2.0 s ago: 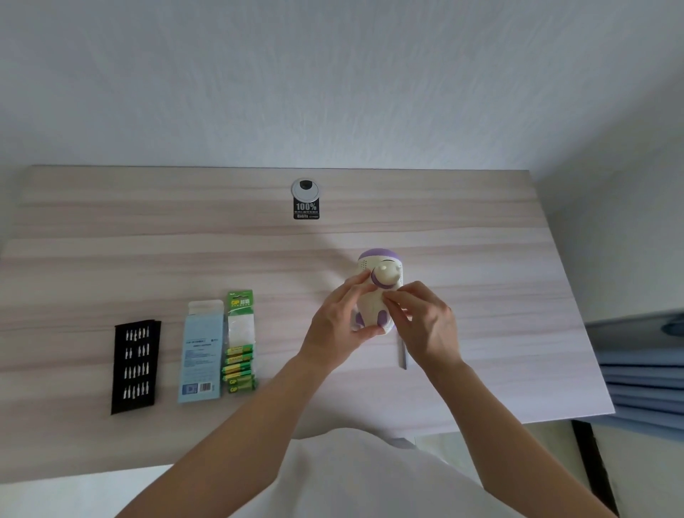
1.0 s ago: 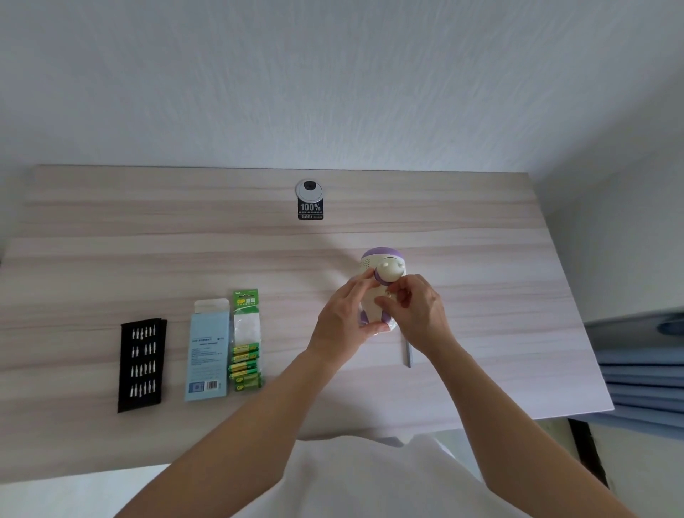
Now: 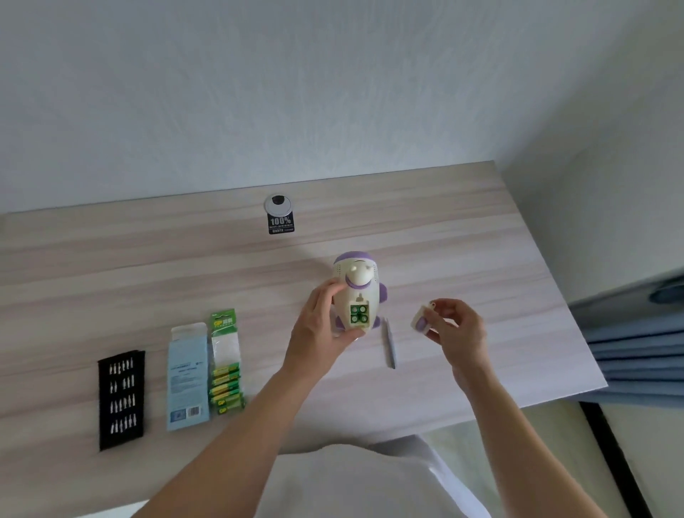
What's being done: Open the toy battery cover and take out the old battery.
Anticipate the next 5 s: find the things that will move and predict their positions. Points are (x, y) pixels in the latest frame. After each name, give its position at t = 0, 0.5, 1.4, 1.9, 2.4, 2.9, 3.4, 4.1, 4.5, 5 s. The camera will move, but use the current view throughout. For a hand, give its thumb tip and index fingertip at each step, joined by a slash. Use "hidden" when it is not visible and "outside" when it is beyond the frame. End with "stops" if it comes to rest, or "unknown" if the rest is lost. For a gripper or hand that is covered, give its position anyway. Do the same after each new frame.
white and purple bubble gun toy: (357, 290) (365, 285) (388, 240) (384, 233) (374, 235) (356, 232) (333, 238) (323, 266) (339, 273) (340, 280)
small white and purple battery cover: (422, 320) (426, 329) (436, 332) stops
bunch of green old batteries: (359, 314) (359, 314) (373, 268) (360, 279) (347, 291) (325, 296) (303, 299) (280, 318) (290, 321) (267, 331)
left hand: (362, 337)/(344, 289) (381, 318)/(336, 286) (404, 254)/(388, 256) (354, 236)/(362, 228) (325, 258)/(360, 247) (307, 270)/(338, 258) (295, 275)/(317, 264) (275, 292)/(299, 287) (286, 299)/(305, 295) (262, 309)/(280, 305)
right hand: (427, 310)/(431, 307) (428, 322)/(429, 319) (414, 282)/(392, 292) (416, 260)/(417, 256) (421, 261)/(421, 265) (411, 262)/(416, 265) (384, 266)/(393, 262) (360, 319)/(378, 288) (367, 332)/(375, 300) (349, 332)/(354, 329)

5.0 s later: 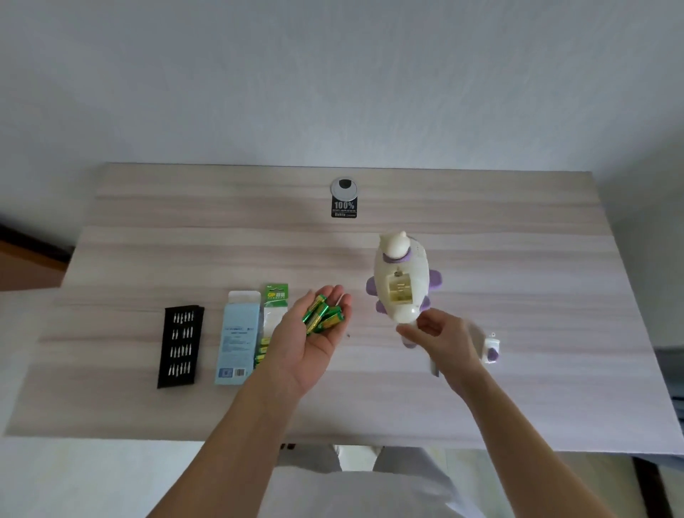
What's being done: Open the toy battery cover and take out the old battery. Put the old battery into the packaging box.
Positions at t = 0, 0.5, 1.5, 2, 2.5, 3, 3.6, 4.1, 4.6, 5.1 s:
white and purple bubble gun toy: (402, 278) (398, 303) stops
bunch of green old batteries: (322, 315) (304, 334) (359, 322) (388, 326) (322, 313) (225, 296) (191, 313) (194, 315) (197, 316) (171, 286)
pair of green old batteries: hidden hidden hidden hidden hidden hidden (270, 292) (258, 320) (261, 299) (247, 239)
light blue packaging box: (238, 340) (238, 340) (238, 340) (238, 340) (238, 340) (238, 340) (238, 340) (241, 341) (235, 333) (226, 312)
left hand: (321, 292)/(338, 292) (305, 312)/(322, 311) (364, 302)/(381, 298) (388, 301)/(413, 297) (314, 296)/(336, 285) (222, 276)/(248, 270) (201, 306)/(206, 300) (228, 322)/(227, 323) (224, 311)/(227, 306) (219, 280)/(222, 265)
right hand: (401, 332)/(406, 330) (389, 344)/(398, 348) (453, 335)/(451, 341) (396, 310)/(399, 319) (321, 315)/(316, 306) (220, 297)/(223, 290) (273, 291)/(265, 290) (258, 314)/(252, 324) (263, 297)/(256, 295) (244, 242)/(252, 232)

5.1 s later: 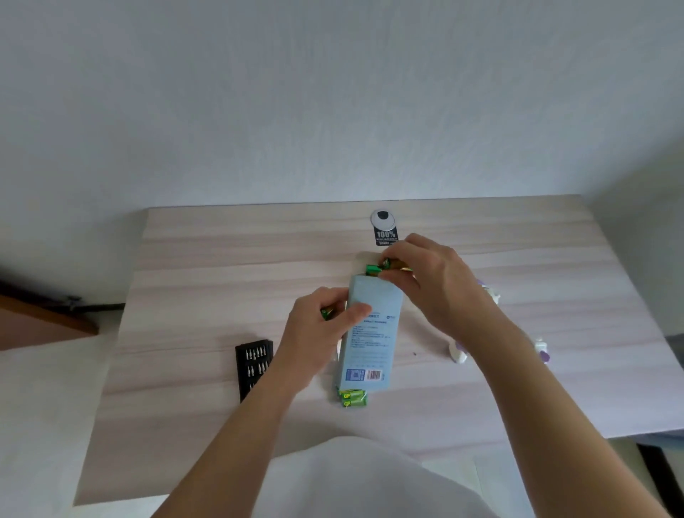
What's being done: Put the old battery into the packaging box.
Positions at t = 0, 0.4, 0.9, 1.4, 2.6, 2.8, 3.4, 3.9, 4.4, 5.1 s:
bunch of green old batteries: (328, 313) (342, 316) (353, 317) (353, 317) (346, 305) (352, 261) (402, 263) (328, 278) (339, 274) (405, 254)
pair of green old batteries: (383, 267) (420, 271) (411, 262) hidden hidden hidden hidden hidden hidden hidden
light blue packaging box: (370, 333) (383, 337) (401, 335) (403, 336) (407, 324) (407, 326) (404, 329) (407, 320) (404, 325) (404, 325)
left hand: (374, 304)/(373, 291) (390, 308)/(389, 294) (396, 309)/(400, 295) (395, 309)/(401, 298) (343, 278)/(355, 291) (350, 266)/(348, 265) (392, 258)/(397, 256) (333, 286)/(349, 237) (350, 270)/(345, 249) (401, 255)/(399, 248)
right hand: (383, 269)/(384, 261) (402, 274)/(395, 273) (421, 268)/(415, 258) (431, 264)/(412, 265) (410, 311)/(407, 299) (409, 313)/(407, 299) (406, 318)/(404, 301) (416, 316)/(407, 295) (412, 317)/(402, 297) (406, 316)/(403, 297)

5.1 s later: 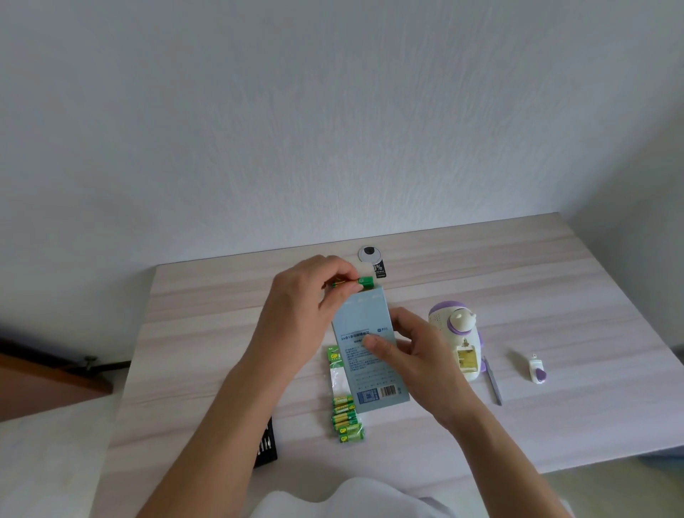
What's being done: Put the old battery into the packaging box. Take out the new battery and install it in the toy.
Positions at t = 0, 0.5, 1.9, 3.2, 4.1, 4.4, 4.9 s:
bunch of green old batteries: (357, 283) (338, 290) hidden hidden hidden hidden hidden
light blue packaging box: (369, 348) (368, 347) (301, 369) (300, 407) (295, 397) stops
left hand: (353, 284)/(352, 279) (350, 297)/(351, 278) (285, 377)/(282, 362) (281, 412)/(283, 396) (337, 407)/(333, 401) stops
right hand: (366, 338)/(363, 322) (368, 336)/(364, 321) (307, 372)/(300, 357) (307, 401)/(315, 397) (363, 409)/(359, 404) (355, 406)/(356, 403) (348, 398)/(362, 403)

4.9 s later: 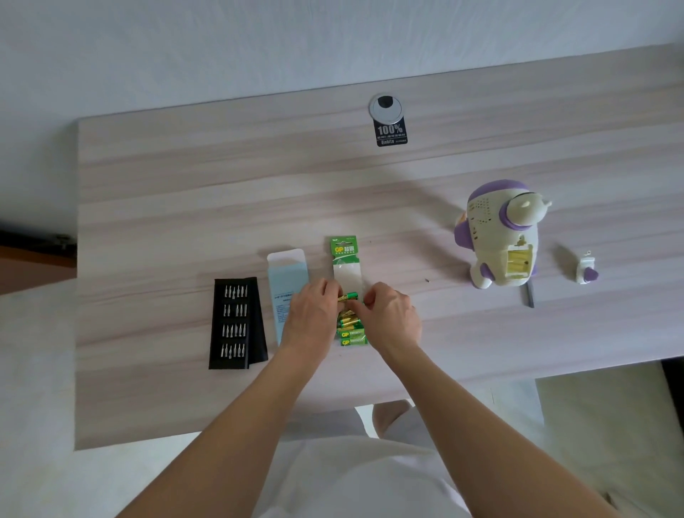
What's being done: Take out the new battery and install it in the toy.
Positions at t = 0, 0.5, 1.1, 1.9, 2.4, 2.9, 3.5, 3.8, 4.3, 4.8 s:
green and yellow AA battery: (347, 298) (326, 295) (321, 293) (466, 284) (534, 276) (531, 264) (521, 252) (520, 252) (517, 256) (512, 254)
green and yellow AA battery: (349, 312) (350, 305) (363, 292) (538, 300) (601, 280) (580, 263) (548, 254) (542, 255) (535, 256) (525, 254)
left hand: (340, 303)/(336, 299) (325, 297)/(329, 292) (320, 293)/(315, 287) (464, 273)/(471, 266) (530, 267)/(542, 259) (527, 265)/(534, 252) (518, 262)/(516, 248) (515, 262)/(513, 246) (513, 263)/(514, 252) (507, 262)/(507, 252)
right hand: (353, 298)/(369, 303) (365, 294)/(362, 296) (365, 288)/(367, 283) (533, 299)/(541, 287) (593, 280)/(612, 268) (576, 266)/(597, 248) (549, 262)/(563, 250) (542, 260)/(557, 251) (542, 261)/(542, 252) (533, 262)/(537, 251)

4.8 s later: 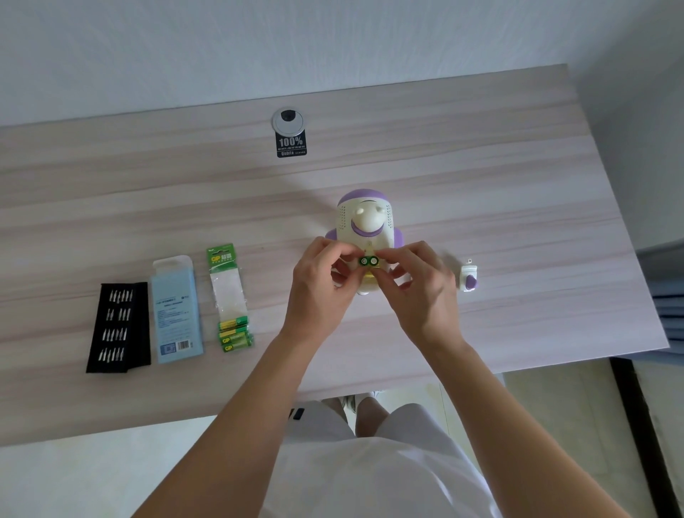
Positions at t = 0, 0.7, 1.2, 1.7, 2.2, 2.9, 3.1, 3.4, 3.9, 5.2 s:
green and yellow AA battery: (233, 323) (233, 323) (233, 323) (233, 323) (233, 323) (235, 322) (236, 316) (242, 309) (250, 325) (291, 290)
green and yellow AA battery: (233, 331) (233, 331) (233, 331) (233, 331) (233, 331) (233, 331) (233, 331) (232, 333) (236, 333) (253, 284)
left hand: (358, 268)/(355, 258) (354, 263)/(353, 261) (358, 262)/(354, 259) (298, 286)/(294, 282) (203, 332)/(202, 326) (219, 338)/(209, 334) (221, 335)/(218, 332) (226, 340)/(226, 326) (233, 338)/(230, 323) (242, 285)/(241, 274)
right hand: (377, 268)/(379, 258) (376, 261)/(386, 262) (378, 259)/(389, 262) (366, 268)/(368, 263) (253, 318)/(252, 312) (233, 322)/(239, 317) (243, 323)/(244, 318) (247, 317)/(251, 314) (248, 334)/(248, 325) (291, 297)/(291, 282)

